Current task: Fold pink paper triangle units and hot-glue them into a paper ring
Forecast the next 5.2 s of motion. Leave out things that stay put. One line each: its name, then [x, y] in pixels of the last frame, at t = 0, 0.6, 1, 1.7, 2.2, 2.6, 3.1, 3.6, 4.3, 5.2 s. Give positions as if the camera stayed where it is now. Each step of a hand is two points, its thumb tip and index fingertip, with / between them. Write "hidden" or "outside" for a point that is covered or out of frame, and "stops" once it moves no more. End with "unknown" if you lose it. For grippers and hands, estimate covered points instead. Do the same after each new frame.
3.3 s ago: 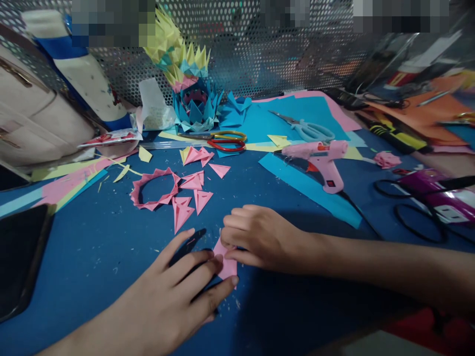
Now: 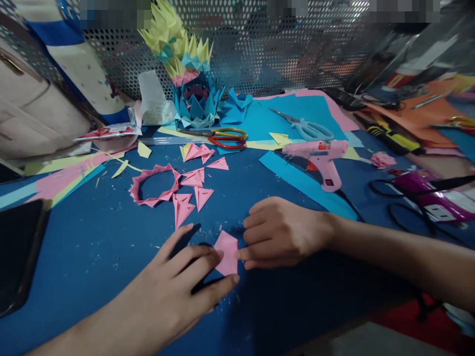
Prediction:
pink folded paper piece: [226, 252] [229, 257] [231, 258] [234, 261] [226, 257] [226, 257] [228, 256] stops
left hand: [217, 291]/[238, 278] [211, 280]/[229, 268] [218, 274]/[231, 265] [227, 262]/[231, 260] [201, 322]/[219, 312] [196, 317]/[223, 303] [208, 323]/[227, 295] [214, 319]/[229, 290] stops
right hand: [245, 268]/[246, 258] [237, 260]/[237, 246] [229, 247]/[233, 243] [231, 248]/[232, 241] [232, 245]/[233, 242] [234, 239]/[232, 241] [233, 238]/[232, 242] [234, 238]/[232, 242] [234, 238]/[232, 242] [232, 242]/[235, 240]

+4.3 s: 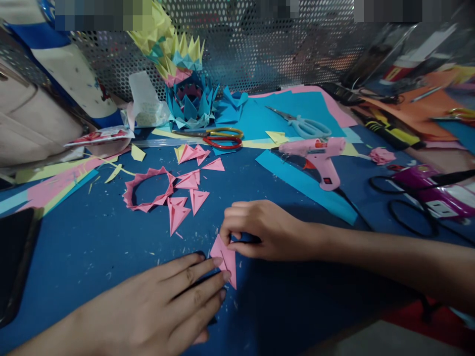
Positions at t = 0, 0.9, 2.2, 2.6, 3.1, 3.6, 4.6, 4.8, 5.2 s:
left hand: [209, 332]/[227, 298] [211, 330]/[229, 296] [211, 336]/[229, 294] [212, 340]/[232, 293] [213, 336]/[234, 291] [218, 349]/[239, 304] [215, 343]/[238, 302] [215, 348]/[240, 298] [208, 330]/[225, 284]
right hand: [231, 242]/[228, 246] [229, 245]/[231, 244] [223, 242]/[231, 244] [225, 241]/[230, 242] [225, 241]/[231, 243] [223, 248]/[230, 243] [241, 260]/[260, 253] [242, 256]/[255, 247] [238, 258]/[243, 246]

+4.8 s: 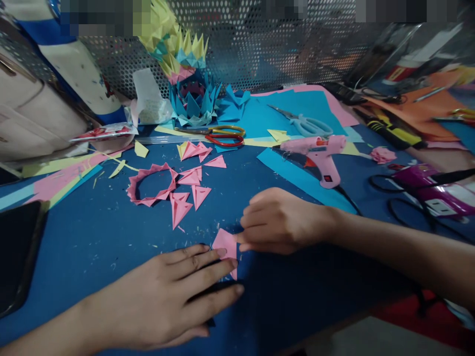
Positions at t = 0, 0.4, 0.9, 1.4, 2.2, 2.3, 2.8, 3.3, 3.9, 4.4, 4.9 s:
left hand: [216, 334]/[240, 289] [210, 317]/[226, 275] [207, 355]/[225, 290] [208, 347]/[227, 296] [207, 349]/[226, 296] [208, 347]/[227, 297] [207, 343]/[226, 294] [210, 342]/[231, 293] [209, 341]/[228, 297] [209, 351]/[230, 305] [209, 341]/[228, 299]
right hand: [243, 249]/[255, 241] [238, 251]/[244, 240] [238, 249]/[242, 240] [240, 249]/[241, 241] [239, 250]/[241, 240] [239, 248]/[242, 240] [239, 250]/[241, 240] [239, 248]/[245, 241] [239, 249]/[245, 240] [239, 251]/[244, 241] [231, 256]/[224, 240]

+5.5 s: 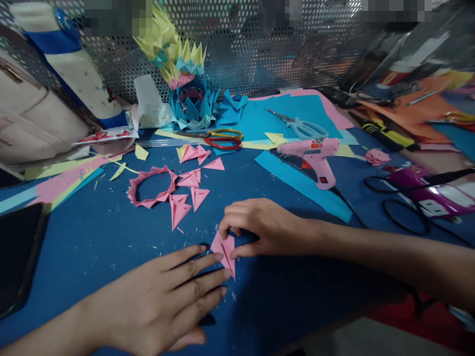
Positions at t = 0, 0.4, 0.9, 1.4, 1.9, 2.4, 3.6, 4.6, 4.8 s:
right hand: [231, 257]/[224, 241] [229, 258]/[224, 242] [229, 258]/[224, 240] [229, 256]/[225, 240] [230, 247]/[227, 242] [231, 249]/[224, 241] [231, 251]/[237, 250] stops

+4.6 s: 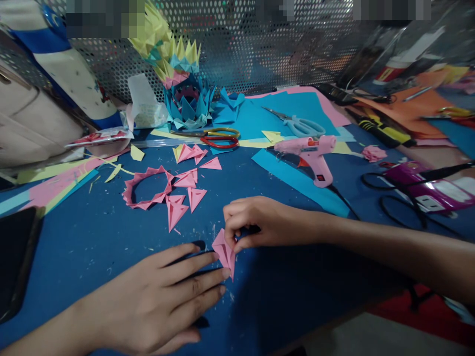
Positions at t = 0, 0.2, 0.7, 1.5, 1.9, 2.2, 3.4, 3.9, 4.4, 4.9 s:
pink folded paper piece: [225, 252] [225, 252] [225, 252] [230, 262] [232, 262] [230, 262] [232, 262] stops
left hand: [207, 337]/[226, 294] [208, 337]/[225, 294] [207, 338]/[227, 294] [220, 252]/[225, 251] [224, 263]/[226, 269] [224, 266]/[224, 272] [228, 252]/[223, 251] [229, 251]/[221, 252] [229, 246]/[224, 254] [231, 249]/[226, 255]
right hand: [229, 251]/[234, 251] [229, 251]/[234, 251] [231, 250]/[234, 250] [235, 260]/[236, 259] [238, 262]/[238, 262] [240, 260]/[239, 283] [252, 258]/[246, 278] [252, 266]/[239, 268] [252, 267]/[238, 266] [256, 272]/[238, 270]

